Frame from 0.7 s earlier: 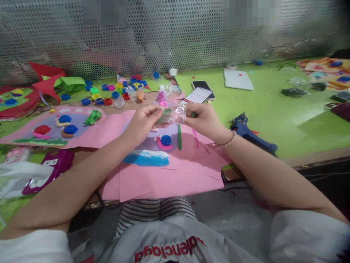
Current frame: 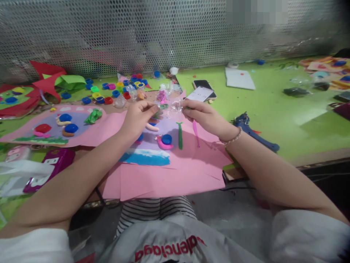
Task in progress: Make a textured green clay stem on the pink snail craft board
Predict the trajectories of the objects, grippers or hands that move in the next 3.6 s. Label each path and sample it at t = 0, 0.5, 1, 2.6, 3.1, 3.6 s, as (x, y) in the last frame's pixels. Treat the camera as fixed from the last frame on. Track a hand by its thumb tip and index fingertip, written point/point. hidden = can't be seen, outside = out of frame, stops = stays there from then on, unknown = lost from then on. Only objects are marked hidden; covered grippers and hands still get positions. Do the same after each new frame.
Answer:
clear plastic bag of green clay: (166, 110) (170, 114) (172, 120) hidden (96, 130) (96, 130)
piece of dark green clay: (186, 107) (189, 114) (183, 119) hidden hidden hidden
left hand: (162, 105)/(158, 109) (166, 115)/(167, 113) (168, 122)/(165, 123) unknown
right hand: (185, 113)/(180, 114) (177, 116)/(185, 121) (171, 128)/(174, 125) (185, 119)/(177, 109) (153, 207)/(113, 199) (128, 259)/(133, 211)

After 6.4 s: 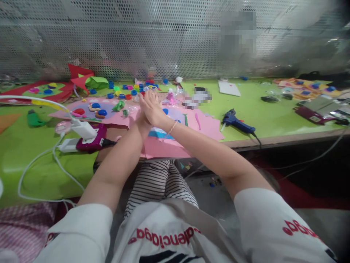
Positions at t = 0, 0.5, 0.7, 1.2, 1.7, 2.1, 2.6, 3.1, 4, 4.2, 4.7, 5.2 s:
left hand: (154, 95)/(156, 87) (144, 90)/(162, 82) (148, 87)/(165, 84) (161, 90)/(162, 90) (157, 90)/(156, 93) (159, 92)/(158, 94) (160, 91)/(159, 94) (161, 93)/(161, 95) (153, 89)/(156, 91) (154, 89)/(156, 91) (155, 91)/(158, 92) (159, 94)/(160, 94)
right hand: (144, 105)/(139, 96) (149, 90)/(156, 81) unknown

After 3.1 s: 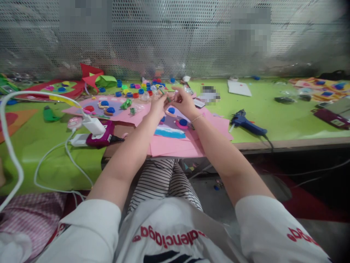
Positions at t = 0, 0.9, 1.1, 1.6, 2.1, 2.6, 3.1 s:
left hand: (168, 91)/(168, 94) (161, 88)/(164, 89) (161, 88)/(164, 89) (163, 90)/(165, 90) (166, 92)/(167, 93) (165, 91)/(167, 92) (168, 92)/(168, 95)
right hand: (170, 103)/(168, 90) (171, 100)/(165, 95) (171, 100)/(166, 97) (172, 98)/(170, 97) (172, 97)/(174, 100) (174, 95)/(176, 98) (177, 89)/(177, 94)

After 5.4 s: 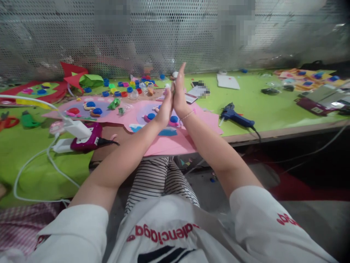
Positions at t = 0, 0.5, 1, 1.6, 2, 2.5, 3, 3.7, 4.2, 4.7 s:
piece of dark green clay: (173, 89) (177, 92) (180, 94) (163, 91) (169, 88) (152, 93) (160, 92) (170, 91) (169, 89) (153, 93)
left hand: (165, 88)/(180, 81) (182, 91)/(188, 89) (183, 97)/(180, 97) (164, 87)/(162, 89) (168, 90)/(178, 89) (146, 90)/(161, 80) unknown
right hand: (178, 76)/(186, 59) (187, 72)/(196, 55) (197, 73)/(183, 67) (166, 82)/(163, 89) (171, 82)/(173, 73) (154, 95)/(150, 84) (145, 101)/(139, 92) (174, 80)/(173, 73) (172, 81)/(172, 72) (153, 95)/(150, 81)

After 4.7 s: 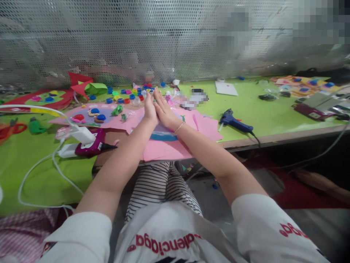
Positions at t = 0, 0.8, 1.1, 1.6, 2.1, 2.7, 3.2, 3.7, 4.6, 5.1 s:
piece of dark green clay: (154, 101) hidden hidden hidden hidden hidden (168, 99) (167, 100) (166, 101) hidden
right hand: (154, 102)/(152, 90) (147, 112)/(142, 100) (147, 111)/(141, 99) (148, 110)/(143, 100) (149, 110)/(146, 97) (149, 110)/(143, 97) (171, 90)/(171, 78) (170, 92)/(172, 80) (168, 93)/(167, 83) (186, 84)/(185, 78)

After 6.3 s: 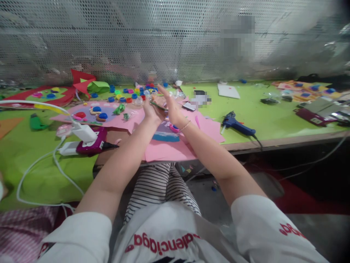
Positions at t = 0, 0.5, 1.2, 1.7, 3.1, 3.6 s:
piece of dark green clay: (158, 105) (156, 105) (160, 103) (166, 100) (191, 114) (196, 122)
right hand: (170, 95)/(156, 86) (167, 104)/(165, 108) (168, 103)/(167, 106) (172, 100)/(171, 101) (187, 105)/(185, 104) (193, 111)/(190, 111)

